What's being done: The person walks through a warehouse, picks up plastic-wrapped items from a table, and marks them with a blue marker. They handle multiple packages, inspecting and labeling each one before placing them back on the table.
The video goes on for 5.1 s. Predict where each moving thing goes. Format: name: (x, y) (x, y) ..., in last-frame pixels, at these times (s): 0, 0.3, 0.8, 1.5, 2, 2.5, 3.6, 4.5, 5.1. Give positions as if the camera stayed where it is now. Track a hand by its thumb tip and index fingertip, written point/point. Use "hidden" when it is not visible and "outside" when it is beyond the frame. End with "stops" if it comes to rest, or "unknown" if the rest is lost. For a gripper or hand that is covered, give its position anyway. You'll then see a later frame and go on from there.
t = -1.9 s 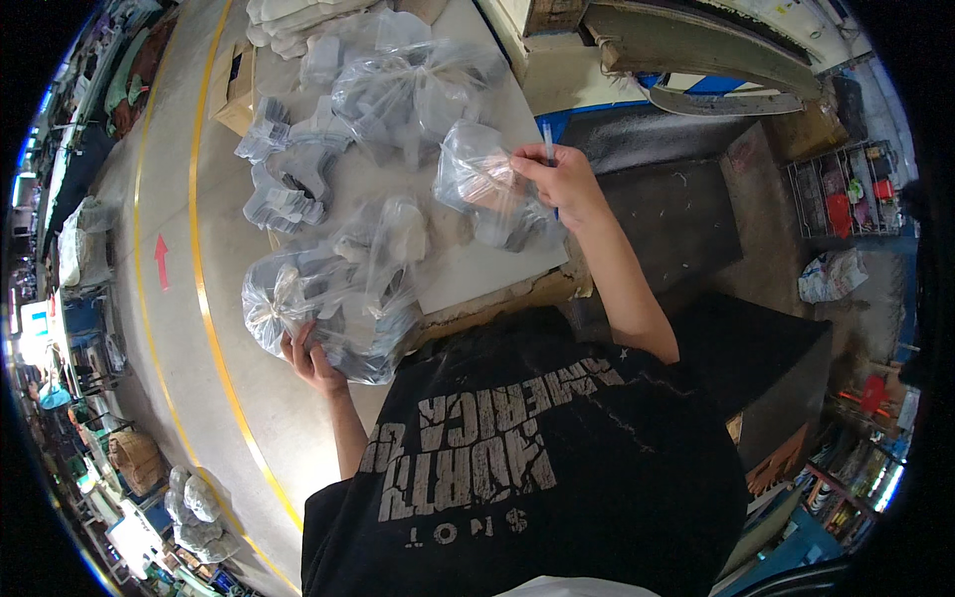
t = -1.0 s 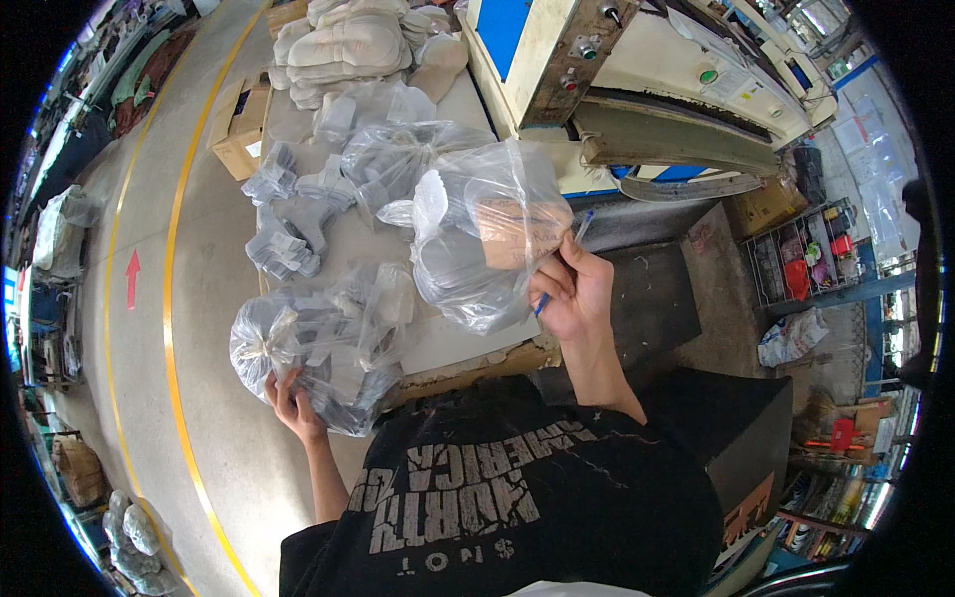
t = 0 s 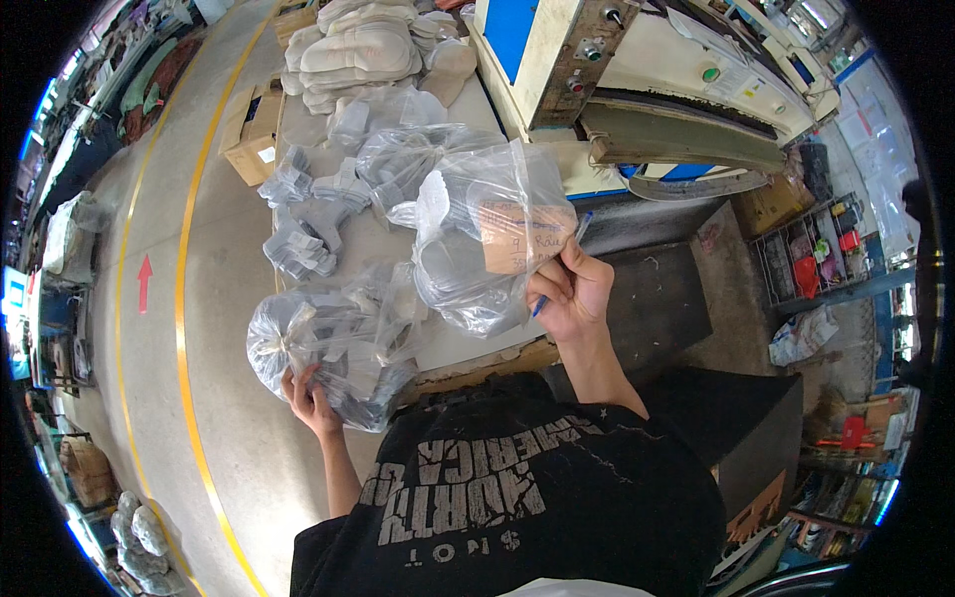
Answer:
blue pen: (563, 263) (561, 262) (531, 283) (507, 110) (519, 78) (523, 129) (425, 95) (428, 24) (493, 76)
small clear bag of gray pieces with a brown tag: (488, 236) (487, 236) (474, 262) (463, 96) (474, 73) (484, 101) (462, 88) stops
clear bag of white and gray pieces: (384, 115) (384, 115) (384, 115) (384, 115) (384, 115) (384, 115) (387, 126) (399, 83) (423, 187)
left hand: (316, 387)/(314, 368) (315, 387)/(313, 368) (317, 388)/(314, 368) (324, 392)/(319, 371) (327, 398)/(321, 377) (330, 400)/(324, 382) (331, 405)/(326, 386) (329, 400)/(325, 381) (313, 376)/(314, 362)
right hand: (573, 232)/(565, 235) (572, 240)/(561, 238) (537, 250)/(526, 250) (512, 74)/(514, 72) (527, 49)/(524, 39) (542, 107)/(542, 93) (423, 101)/(423, 94) (399, 33)/(403, 38) (441, 93)/(443, 107)

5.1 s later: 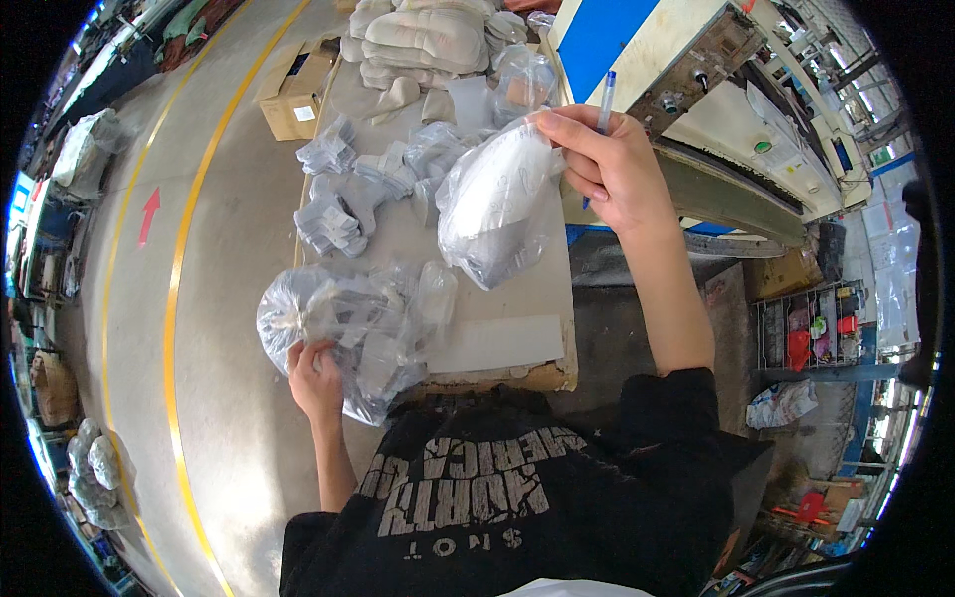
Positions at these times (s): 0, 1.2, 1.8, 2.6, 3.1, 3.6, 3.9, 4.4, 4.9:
blue pen: (603, 119) (586, 256) (535, 288) (496, 343) (491, 326) (525, 306) hidden hidden hidden
clear bag of white and gray pieces: (497, 204) (442, 311) (389, 337) (407, 353) (418, 382) (453, 380) (478, 353) (479, 342) (469, 340)
left hand: (322, 357)/(325, 343) (390, 314)/(425, 297) (343, 365)/(358, 304) (349, 363)/(380, 316) (391, 372)/(401, 343) (393, 371)/(408, 359) (409, 344)/(419, 334) (419, 333)/(428, 330) (418, 333)/(431, 346)
right hand: (548, 120)/(543, 132) (543, 275)/(518, 264) (515, 296)/(488, 300) (472, 377)/(464, 364) (495, 324)/(482, 347) (528, 332)/(493, 323) (562, 305)/(526, 302) (550, 295)/(522, 294) (515, 311)/(488, 316)

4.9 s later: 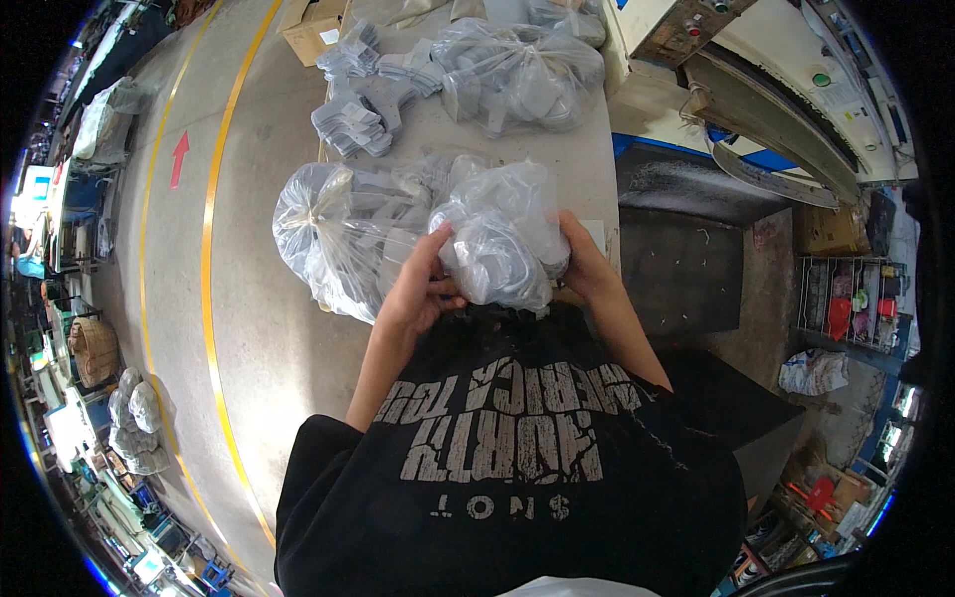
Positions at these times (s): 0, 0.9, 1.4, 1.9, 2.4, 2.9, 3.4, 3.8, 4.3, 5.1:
blue pen: hidden hidden (506, 140) (517, 68) (513, 149) (524, 170) (536, 192) (583, 156) (537, 67) (521, 66)
clear bag of white and gray pieces: (500, 236) (481, 237) (413, 280) (407, 293) (404, 295) (405, 296) (390, 311) (385, 321) (399, 329) (391, 334)
large knotted clear bag of gray pieces: (516, 78) (516, 78) (516, 78) (515, 73) (523, 100) (521, 127) (523, 122) (535, 128) (530, 140) (531, 147)
left hand: (442, 226)/(459, 244) (399, 229)/(442, 215) (379, 250)/(423, 229) (374, 257)/(413, 237) (375, 254)/(412, 236) (375, 257)/(410, 238) (369, 271)/(394, 251) (357, 279)/(386, 260) (367, 287)/(393, 269) (357, 304)/(382, 275)
right hand: (554, 209)/(525, 216) (563, 207)/(521, 209) (483, 159)/(487, 139) (513, 88)/(529, 63) (520, 163)/(533, 145) (515, 213)/(535, 197) (529, 200)/(544, 192) (563, 167)/(574, 161) (534, 78)/(542, 68) (535, 74)/(535, 71)

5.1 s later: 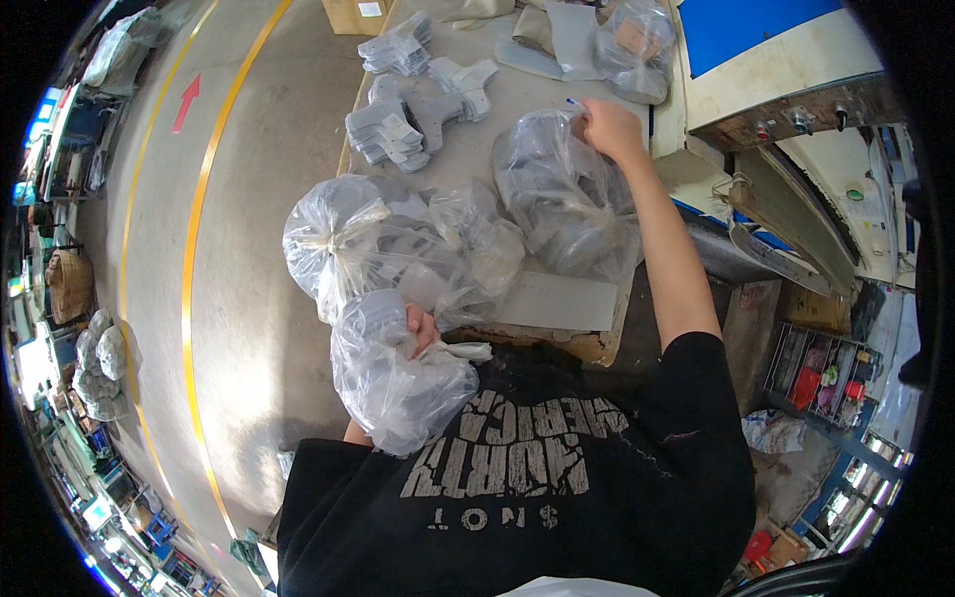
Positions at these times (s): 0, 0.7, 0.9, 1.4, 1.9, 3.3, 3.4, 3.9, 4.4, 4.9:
blue pen: (575, 106) (661, 104) (661, 120) (650, 128) (635, 132) (590, 158) (583, 159) (581, 113) (580, 119) (578, 125)
large knotted clear bag of gray pieces: (564, 194) (594, 182) (592, 184) (588, 194) (584, 202) (580, 161) (577, 160) stops
brown cardboard tag: hidden (624, 149) (616, 162) (615, 179) (610, 186) (585, 101) (585, 101) (582, 102) (579, 103) (587, 128)
left hand: (366, 336)/(397, 312) (377, 322)/(413, 297) (377, 326)/(413, 299) (371, 335)/(409, 307) (365, 338)/(404, 311) (365, 339)/(406, 317) (365, 339)/(407, 317) (363, 336)/(410, 309) stops
right hand: (587, 119)/(587, 114) (636, 125)/(627, 119) (636, 136)/(630, 133) (628, 153)/(623, 149) (615, 157)/(614, 156) (594, 168)/(589, 149) (591, 170)/(585, 150) (592, 126)/(589, 118) (596, 137)/(589, 124) (598, 135)/(591, 117)

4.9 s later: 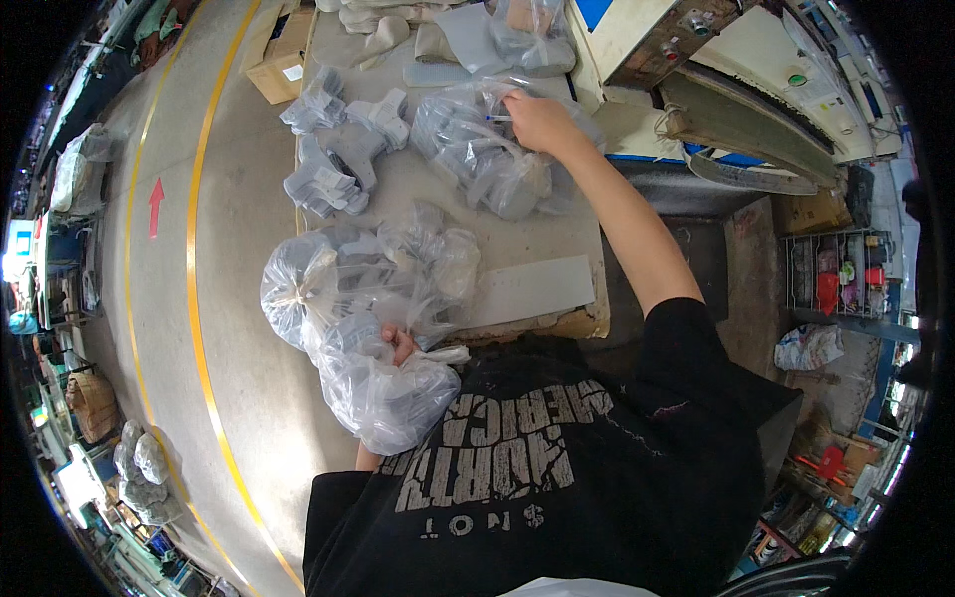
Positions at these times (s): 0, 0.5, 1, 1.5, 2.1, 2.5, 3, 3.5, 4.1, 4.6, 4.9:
blue pen: (498, 118) (548, 182) (548, 205) (503, 196) (466, 316) (557, 215) (508, 273) (508, 249) (489, 225) hidden hidden
clear bag of white and gray pieces: (386, 388) (388, 386) (388, 384) (397, 399) (404, 413) (402, 401) (400, 394) stops
brown cardboard tag: (503, 117) (515, 144) (519, 184) (513, 131) stops
loose clear bag with beige pieces: (436, 251) (436, 251) (436, 251) (436, 251) (443, 265) (458, 235) (460, 248) (472, 233) (467, 228) (468, 218) (468, 215)
left hand: (357, 358)/(382, 335) (359, 353)/(385, 334) (362, 347)/(388, 335) (363, 370)/(387, 347) (369, 390)/(395, 370) (371, 377)/(390, 353) (364, 365)/(395, 346) (367, 360)/(398, 341) stops
right hand: (520, 120)/(508, 106) (553, 174)/(536, 156) (548, 200)/(542, 192) (492, 206)/(486, 190) (466, 316)/(468, 295) (530, 219)/(523, 215) (507, 269)/(488, 255) (517, 258)/(514, 199) (503, 235)/(494, 213) (465, 245)/(438, 227) (457, 241)/(434, 227)

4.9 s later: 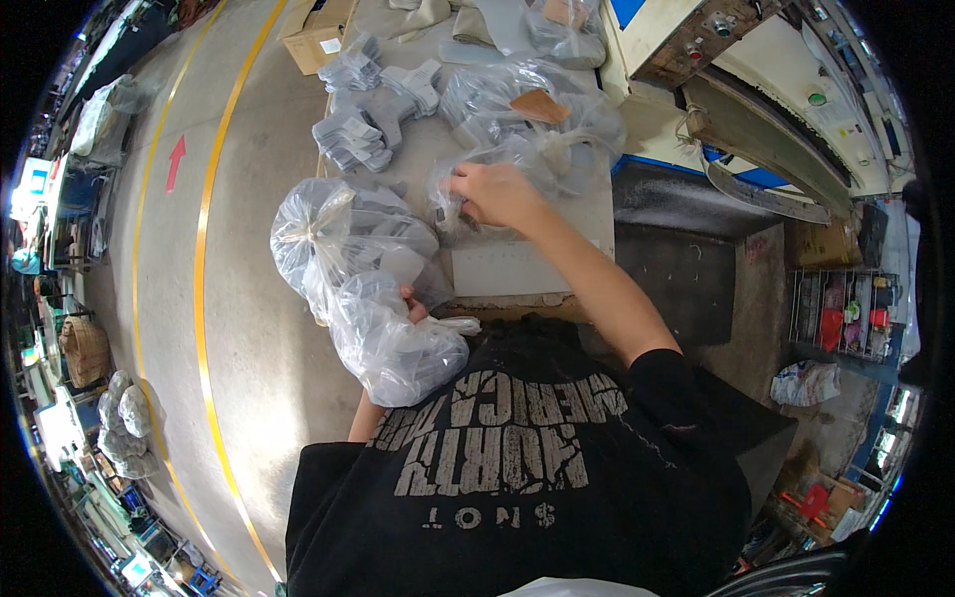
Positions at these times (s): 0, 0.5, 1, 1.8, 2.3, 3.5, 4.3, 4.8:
blue pen: hidden hidden (595, 168) (592, 249) (465, 286) (494, 169) (510, 188) (510, 183)
loose clear bag with beige pieces: (486, 185) (478, 191) (483, 190) (495, 197) (478, 211) (469, 164) (467, 184) (464, 187)
stack of gray T-shaped pieces: (455, 203) (494, 174) (555, 189) (563, 261) (564, 277) stops
left hand: (365, 306)/(401, 292) (368, 300)/(403, 288) (368, 297)/(402, 287) (376, 298)/(410, 288) (403, 308)/(414, 292) (366, 300)/(403, 287) stops
right hand: (473, 206)/(452, 189) (482, 175)/(513, 165) (588, 165)/(585, 192) (581, 249)/(588, 254) (479, 298)/(471, 287) (493, 196)/(495, 106) (513, 216)/(497, 150) (510, 205)/(502, 145)

